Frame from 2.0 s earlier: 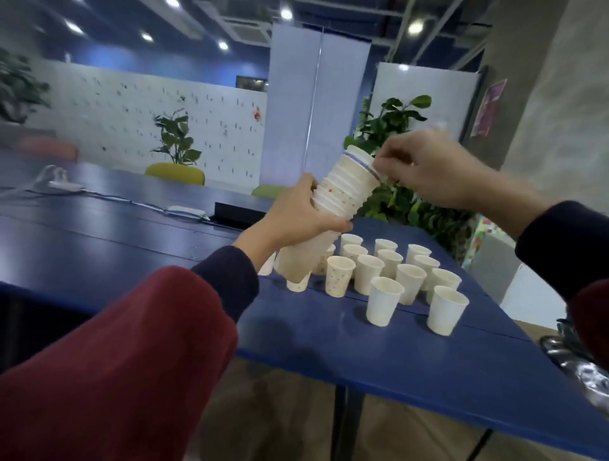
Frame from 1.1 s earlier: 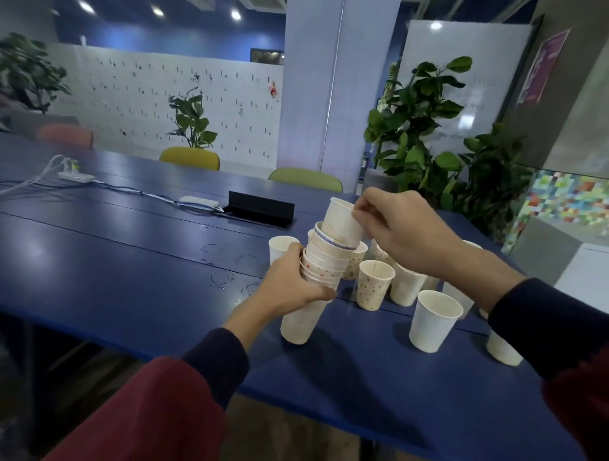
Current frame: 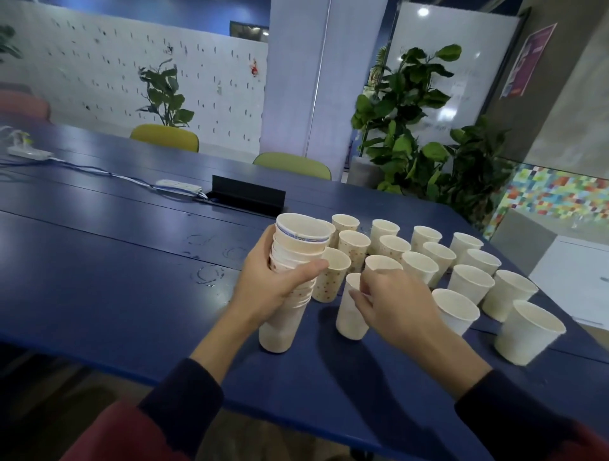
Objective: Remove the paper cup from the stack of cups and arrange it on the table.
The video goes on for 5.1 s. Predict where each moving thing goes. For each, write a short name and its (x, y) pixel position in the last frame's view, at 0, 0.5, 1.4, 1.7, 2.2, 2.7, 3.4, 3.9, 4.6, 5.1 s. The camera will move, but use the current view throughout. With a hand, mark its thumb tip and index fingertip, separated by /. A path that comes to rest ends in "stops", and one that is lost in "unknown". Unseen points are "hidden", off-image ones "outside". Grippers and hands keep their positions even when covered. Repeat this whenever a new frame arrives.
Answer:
stack of white and dotted paper cups: (290, 282) (287, 281) (218, 266) (212, 266) (209, 269) (209, 269) (209, 269) (209, 269) (208, 260) (273, 222)
white paper cup: (353, 309) (350, 305) (350, 305) (350, 305) (350, 305) (350, 305) (350, 305) (350, 305) (360, 294) (368, 286)
blue and orange paper cup: (304, 229) (304, 230) (317, 205) (294, 210) (295, 193) (318, 218) (316, 314) stops
yellow paper cup with red swirls: hidden hidden (258, 210) (244, 192) (222, 171) (278, 177) (288, 267) (284, 275) (277, 288) (277, 288)
left hand: (327, 266)/(305, 233) (323, 260)/(308, 234) (254, 236)/(232, 210) (262, 238)/(225, 189) (276, 211)/(172, 112) (315, 170)/(256, 159) (274, 233)/(276, 266) (309, 221)/(275, 231) (243, 268)/(200, 247) (313, 204)/(277, 181)
right hand: (352, 284)/(368, 294) (323, 228)/(322, 226) (345, 184)/(341, 207) (319, 197)/(316, 213) (324, 183)/(319, 198) (331, 207)/(335, 223) (318, 321)/(335, 327) (365, 279)/(358, 276) (371, 292)/(375, 289) (386, 258)/(386, 255)

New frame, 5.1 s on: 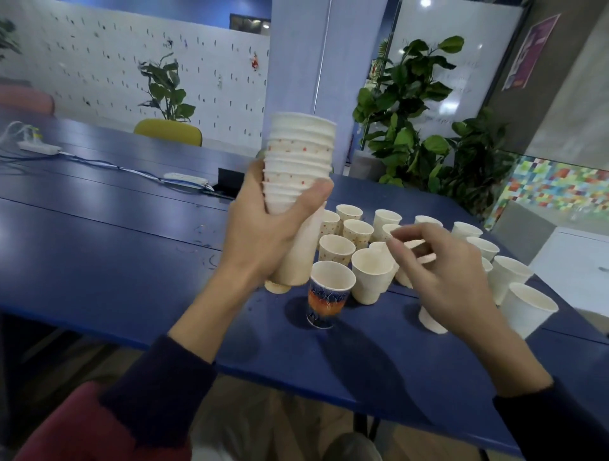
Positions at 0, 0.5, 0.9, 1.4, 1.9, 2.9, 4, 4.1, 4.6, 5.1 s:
stack of white and dotted paper cups: (296, 200) (436, 352) (443, 366) (428, 333) (414, 330) (400, 335) (455, 181) (458, 169) (509, 181) (540, 209)
white paper cup: hidden (441, 273) (517, 280) (509, 335) (517, 327) stops
white paper cup: hidden hidden hidden hidden (431, 283) (425, 328) (427, 304) stops
orange-dotted paper cup: hidden hidden hidden hidden hidden (404, 283) (490, 163) (509, 148) (587, 199) (541, 252)
left hand: (329, 186)/(293, 166) (483, 309)/(451, 276) (487, 324)/(466, 302) (464, 310)/(431, 267) (449, 320)/(431, 277) (433, 309)/(405, 270) (512, 168)/(467, 169) (513, 158)/(464, 154) (555, 161)/(507, 163) (571, 187)/(536, 197)
right hand: (394, 239)/(394, 237) (481, 278)/(476, 299) (588, 273)/(573, 296) (525, 334)/(529, 332) (457, 299)/(445, 307) (436, 323)/(432, 322) (533, 132)/(528, 151) (563, 113)/(555, 136) outside (571, 254)/(577, 259)

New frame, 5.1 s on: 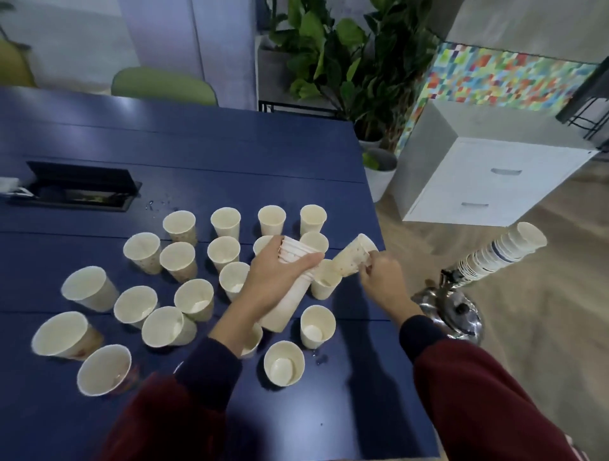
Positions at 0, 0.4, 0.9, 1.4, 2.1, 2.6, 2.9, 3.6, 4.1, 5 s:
stack of white and dotted paper cups: (288, 283) (293, 288) (338, 295) (338, 307) (311, 292) (226, 277) (96, 250) outside (9, 251) (32, 253)
white paper cup: hidden hidden (335, 258) (380, 259) (346, 304) (357, 296) stops
white paper cup: hidden hidden hidden hidden hidden (239, 245) (114, 226) (78, 227) (87, 241) (87, 241)
orange-dotted paper cup: hidden hidden hidden hidden hidden hidden hidden outside (29, 232) (141, 203)
left hand: (321, 253)/(302, 253) (317, 248)/(293, 246) (364, 245)/(358, 266) (373, 292)/(349, 274) (334, 265)/(312, 256) (253, 262)/(244, 245) (124, 257)/(112, 226) outside (30, 237)/(24, 228) (52, 237)/(36, 231)
right hand: (367, 265)/(369, 270) (364, 265)/(360, 258) (367, 262)/(355, 267) (424, 254)/(418, 271) (355, 270)/(351, 268) (240, 241)/(238, 253) (109, 206)/(110, 228) (66, 239)/(72, 233) (15, 215)/(27, 224) (130, 206)/(132, 206)

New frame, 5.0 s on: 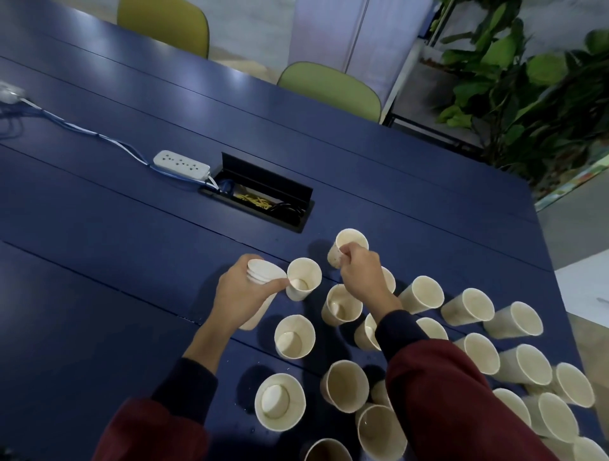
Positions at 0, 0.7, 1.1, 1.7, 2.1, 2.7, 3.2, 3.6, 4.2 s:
stack of white and dotted paper cups: (261, 290) (254, 281) (220, 324) (211, 356) (219, 352) (181, 349) (177, 347) (185, 349) (184, 350)
white paper cup: hidden (258, 271) (269, 257) (265, 299) stops
white paper cup: hidden hidden hidden hidden (218, 354) (228, 344) (217, 367) (218, 367) (243, 351)
left hand: (286, 280)/(264, 262) (269, 289)/(263, 271) (246, 323)/(215, 297) (238, 356)/(211, 335) (240, 368)/(226, 340) (203, 352)/(168, 331) (196, 352)/(147, 316) (214, 340)/(201, 323) (246, 366)/(247, 370)
right hand: (349, 256)/(342, 251) (258, 275)/(263, 286) (278, 263)/(275, 272) (238, 333)/(236, 340) (221, 361)/(230, 379) (235, 351)/(236, 355) (222, 376)/(225, 361) (248, 371)/(248, 368) (384, 395)/(379, 394)

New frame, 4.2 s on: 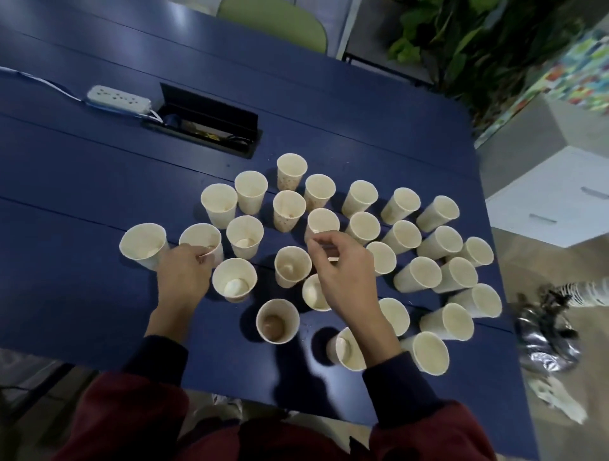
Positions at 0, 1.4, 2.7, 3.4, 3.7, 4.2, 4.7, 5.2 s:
white paper cup: (201, 243) hidden hidden hidden hidden hidden (225, 254) (225, 254)
tall stack of mixed printed paper cups: (582, 294) (582, 294) (574, 286) (561, 279) (606, 268) (550, 283) (470, 346) (436, 351)
left hand: (206, 258)/(208, 263) (592, 340)/(591, 336) outside outside outside outside (594, 414)/(580, 366) (536, 437)/(510, 390)
right hand: (313, 243)/(309, 244) outside outside outside outside outside outside outside

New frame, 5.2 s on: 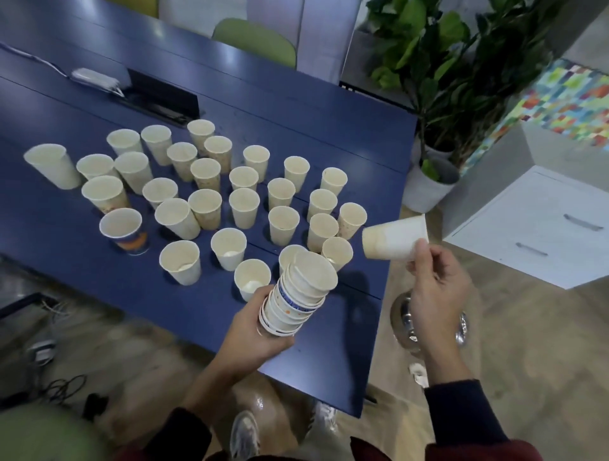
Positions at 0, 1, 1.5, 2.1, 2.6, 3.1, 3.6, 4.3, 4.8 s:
white paper cup: (336, 253) (336, 253) (336, 253) (336, 253) (336, 253) (336, 253) (336, 253) (336, 253) (350, 244)
tall stack of mixed printed paper cups: (292, 299) (302, 306) (281, 332) (282, 331) (281, 332) (276, 338) (276, 326) (249, 328) (319, 284)
white paper cup: (395, 239) (366, 272) stops
white paper cup: (313, 274) (315, 280) (305, 286) (359, 307) (353, 304) stops
white paper cup: hidden hidden hidden (291, 305) (290, 307) (290, 305) (358, 270) (307, 303) (307, 303)
left hand: (293, 339)/(284, 296) (317, 340)/(303, 283) (316, 320)/(303, 279) (315, 334)/(291, 286) (309, 336)/(292, 288) (311, 348)/(288, 293) (296, 347)/(275, 304) (283, 325)/(262, 284) (342, 292)/(332, 220)
right hand: (424, 243)/(412, 253) (316, 298)/(313, 301) (332, 286)/(329, 293) (358, 321)/(356, 319) (291, 323)/(297, 312) (287, 334)/(288, 334) (370, 287)/(364, 289) (310, 285)/(311, 275) (350, 237)/(349, 244)

